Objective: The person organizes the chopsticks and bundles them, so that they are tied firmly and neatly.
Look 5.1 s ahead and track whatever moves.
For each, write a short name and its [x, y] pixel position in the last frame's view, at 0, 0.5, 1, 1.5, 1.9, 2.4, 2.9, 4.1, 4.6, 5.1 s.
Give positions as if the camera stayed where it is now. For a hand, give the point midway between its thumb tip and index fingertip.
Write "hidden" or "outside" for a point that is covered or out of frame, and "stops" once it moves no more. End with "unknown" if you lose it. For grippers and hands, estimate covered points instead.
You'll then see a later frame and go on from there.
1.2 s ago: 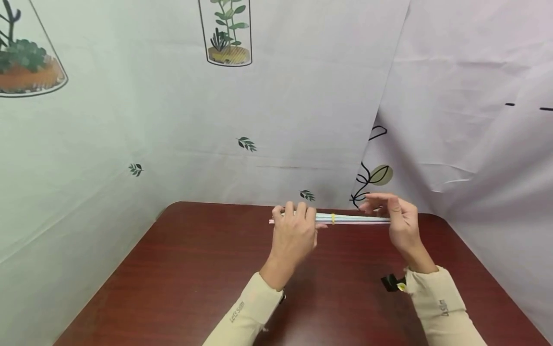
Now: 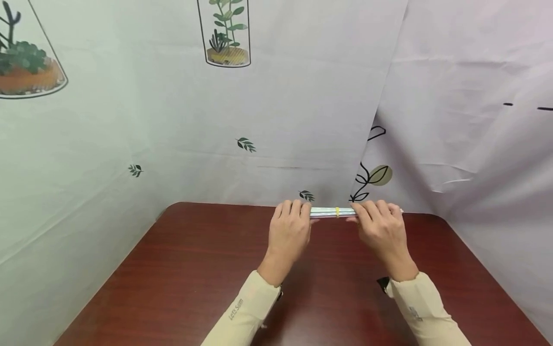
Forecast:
bundle of pastel chopsticks with yellow rubber band: [337, 212] [333, 211] [335, 212] [334, 210] [335, 212] [333, 210] [331, 212] [337, 225] [339, 222] [339, 218]
left hand: [310, 213] [296, 210] [298, 210] [301, 207] [299, 209] [299, 209] [298, 210] [307, 230] [307, 224] [305, 220]
right hand: [350, 210] [352, 213] [355, 214] [355, 213] [356, 215] [354, 212] [351, 212] [358, 231] [362, 225] [364, 223]

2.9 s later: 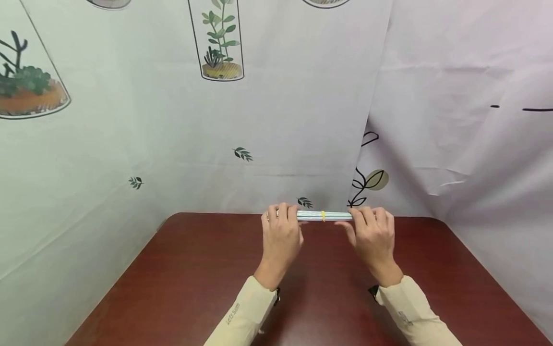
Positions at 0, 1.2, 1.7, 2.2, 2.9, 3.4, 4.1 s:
bundle of pastel chopsticks with yellow rubber band: [324, 216] [331, 229] [332, 226] [333, 222] [325, 230] [323, 232] [322, 235]
left hand: [292, 215] [301, 235] [301, 229] [299, 225] [290, 235] stops
right hand: [343, 215] [352, 235] [356, 229] [358, 227] [352, 235] [348, 236] [346, 240]

